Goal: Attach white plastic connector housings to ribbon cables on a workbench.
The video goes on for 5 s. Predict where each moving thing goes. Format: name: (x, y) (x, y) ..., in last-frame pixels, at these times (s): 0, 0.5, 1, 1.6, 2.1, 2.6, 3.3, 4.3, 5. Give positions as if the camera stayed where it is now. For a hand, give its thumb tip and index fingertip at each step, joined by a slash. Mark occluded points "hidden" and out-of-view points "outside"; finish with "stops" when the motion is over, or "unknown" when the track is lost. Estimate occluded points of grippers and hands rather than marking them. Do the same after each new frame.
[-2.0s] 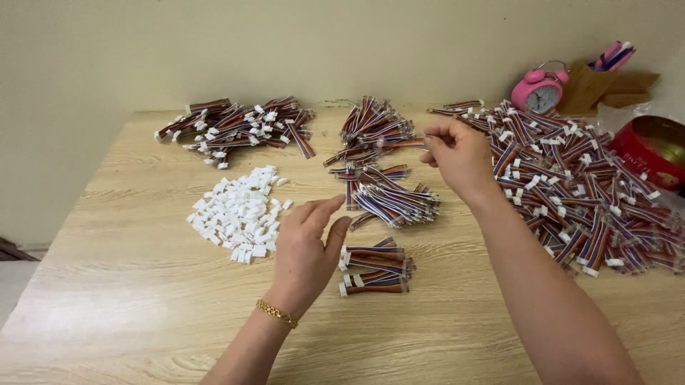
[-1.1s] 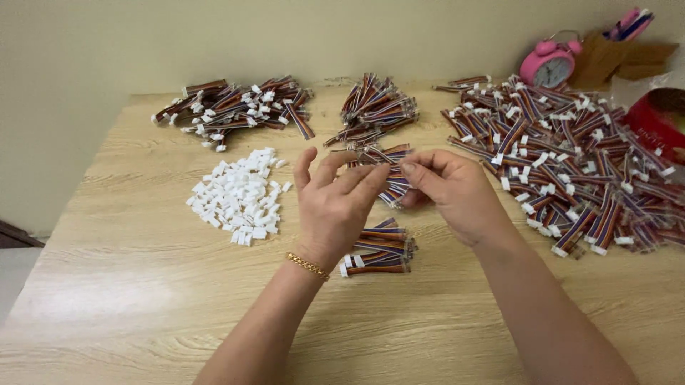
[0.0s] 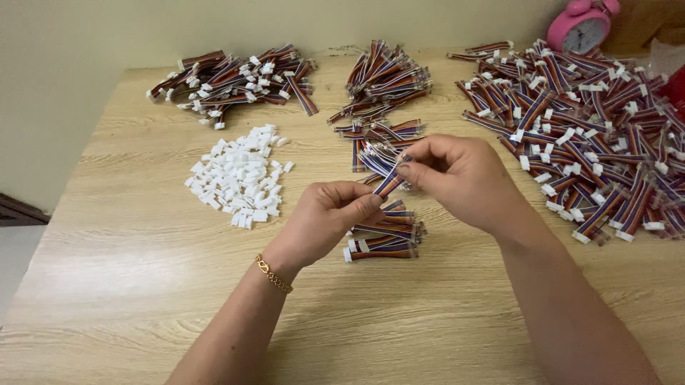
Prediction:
multicolored ribbon cable: (390, 181) (377, 190) (374, 202) (382, 185) (377, 184) (376, 181) (374, 179) (377, 177) (377, 192)
left hand: (376, 200)/(383, 200) (361, 203)/(365, 205) (357, 212)/(361, 217) (314, 156)/(350, 175) (367, 175)/(367, 170) (368, 176)/(368, 174) (368, 173)/(368, 176) (348, 190)/(354, 181) (349, 195)/(356, 175)
right hand: (406, 171)/(398, 163) (393, 178)/(386, 170) (389, 196)/(389, 204) (383, 186)/(382, 196) (380, 185)/(377, 193) (375, 182)/(371, 190) (375, 184)/(370, 194) (376, 179)/(376, 191) (388, 201)/(389, 211)

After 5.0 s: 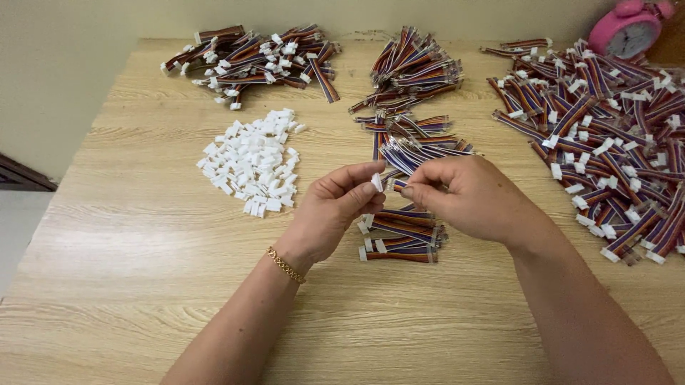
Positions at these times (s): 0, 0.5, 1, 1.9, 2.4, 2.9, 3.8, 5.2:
left hand: (371, 186)/(379, 166) (374, 189)/(385, 170) (377, 191)/(388, 174) (380, 193)/(386, 175) (381, 193)/(387, 177) (379, 192)/(385, 174) (381, 193)/(390, 192) (382, 194)/(392, 187)

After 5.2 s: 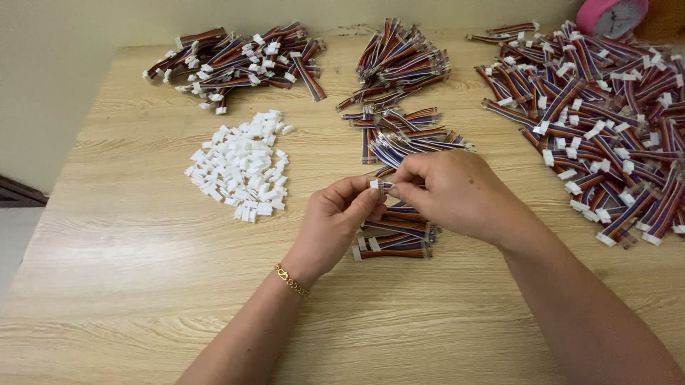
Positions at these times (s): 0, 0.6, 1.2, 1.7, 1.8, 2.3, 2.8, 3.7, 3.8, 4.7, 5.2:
multicolored ribbon cable: (392, 187) (392, 190) (392, 189) (389, 186) (389, 191) (391, 195) (392, 196) (386, 201) (385, 196) (398, 208) (398, 208)
white plastic connector housing: (375, 185) (377, 188) (379, 188) (372, 184) (372, 188) (372, 187) (377, 192) (375, 199) (374, 194) (357, 198) hidden
left hand: (371, 191)/(380, 184) (375, 196)/(385, 187) (378, 195)/(385, 185) (365, 188)/(375, 183) (364, 188)/(375, 184) (370, 191)/(378, 182) (373, 198)/(380, 189) (380, 205)/(385, 195) (376, 198)/(382, 191) (358, 205)/(359, 191) (362, 214)/(366, 200)
right hand: (405, 193)/(403, 196) (402, 192)/(405, 203) (399, 186)/(409, 206) (399, 190)/(402, 207) (400, 192)/(404, 209) (404, 204)/(410, 219) (400, 204)/(409, 216) (393, 200)/(409, 224) (389, 195)/(403, 216) (449, 105)/(449, 108) (459, 163)/(456, 145)

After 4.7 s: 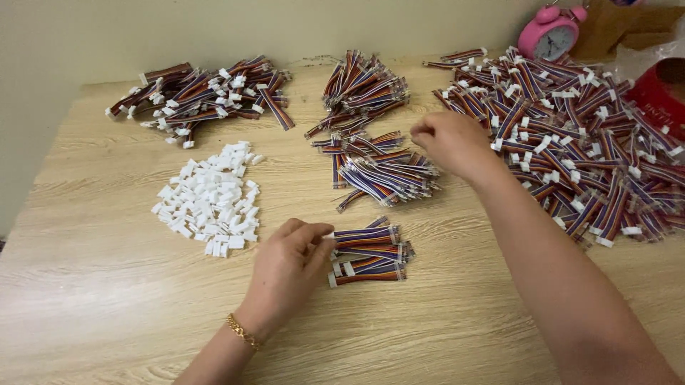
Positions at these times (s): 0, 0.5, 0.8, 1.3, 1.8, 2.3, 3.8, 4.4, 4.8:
multicolored ribbon cable: hidden hidden hidden (379, 144) (382, 142) (382, 116) (378, 232) (371, 228) (372, 234)
left hand: (330, 243)/(331, 229) (333, 255)/(337, 239) (339, 259)/(342, 245) (349, 251)/(355, 239) (349, 247)/(353, 234) (344, 215)/(340, 195) (374, 261)/(356, 221) (363, 247)/(375, 248) (365, 252)/(377, 253)
right hand: (415, 137)/(416, 139) (428, 195)/(424, 176) (430, 152)/(429, 153) (391, 143)/(392, 135) (398, 159)/(396, 149) (395, 131)/(398, 120) (389, 206)/(374, 199) (375, 226)/(371, 227) (376, 237)/(368, 230)

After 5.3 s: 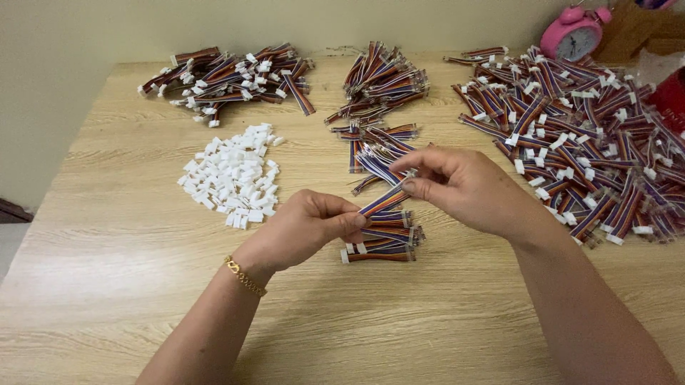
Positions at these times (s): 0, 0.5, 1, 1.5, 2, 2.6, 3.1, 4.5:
multicolored ribbon cable: (384, 202) (381, 206) (369, 207) (378, 182) (375, 170) (371, 186) (367, 193) (365, 194)
left hand: (359, 220)/(365, 226) (370, 213)/(376, 220) (357, 213)/(362, 220) (280, 141)/(276, 141) (313, 146)/(317, 139) (343, 188)/(347, 165) (342, 188)/(352, 174) (341, 189)/(348, 176)
right hand: (409, 188)/(395, 172) (394, 197)/(391, 214) (380, 205)/(374, 218) (375, 185)/(375, 195) (381, 176)/(378, 187) (375, 193)/(377, 204) (376, 202)/(377, 212) (372, 204)/(373, 213)

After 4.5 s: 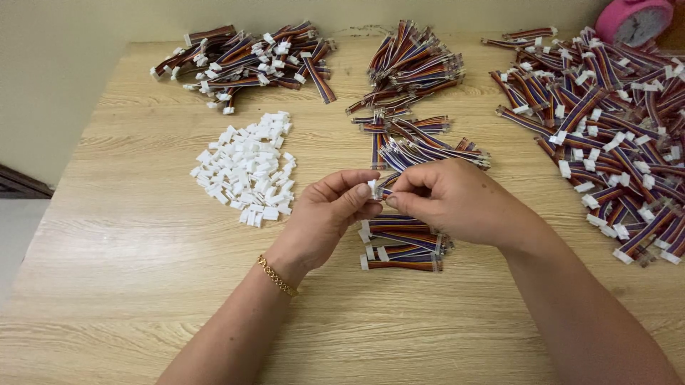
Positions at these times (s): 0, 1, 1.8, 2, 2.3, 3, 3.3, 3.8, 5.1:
left hand: (365, 187)/(374, 173) (365, 188)/(374, 176) (374, 194)/(376, 178) (374, 194)/(375, 173) (371, 193)/(379, 188) stops

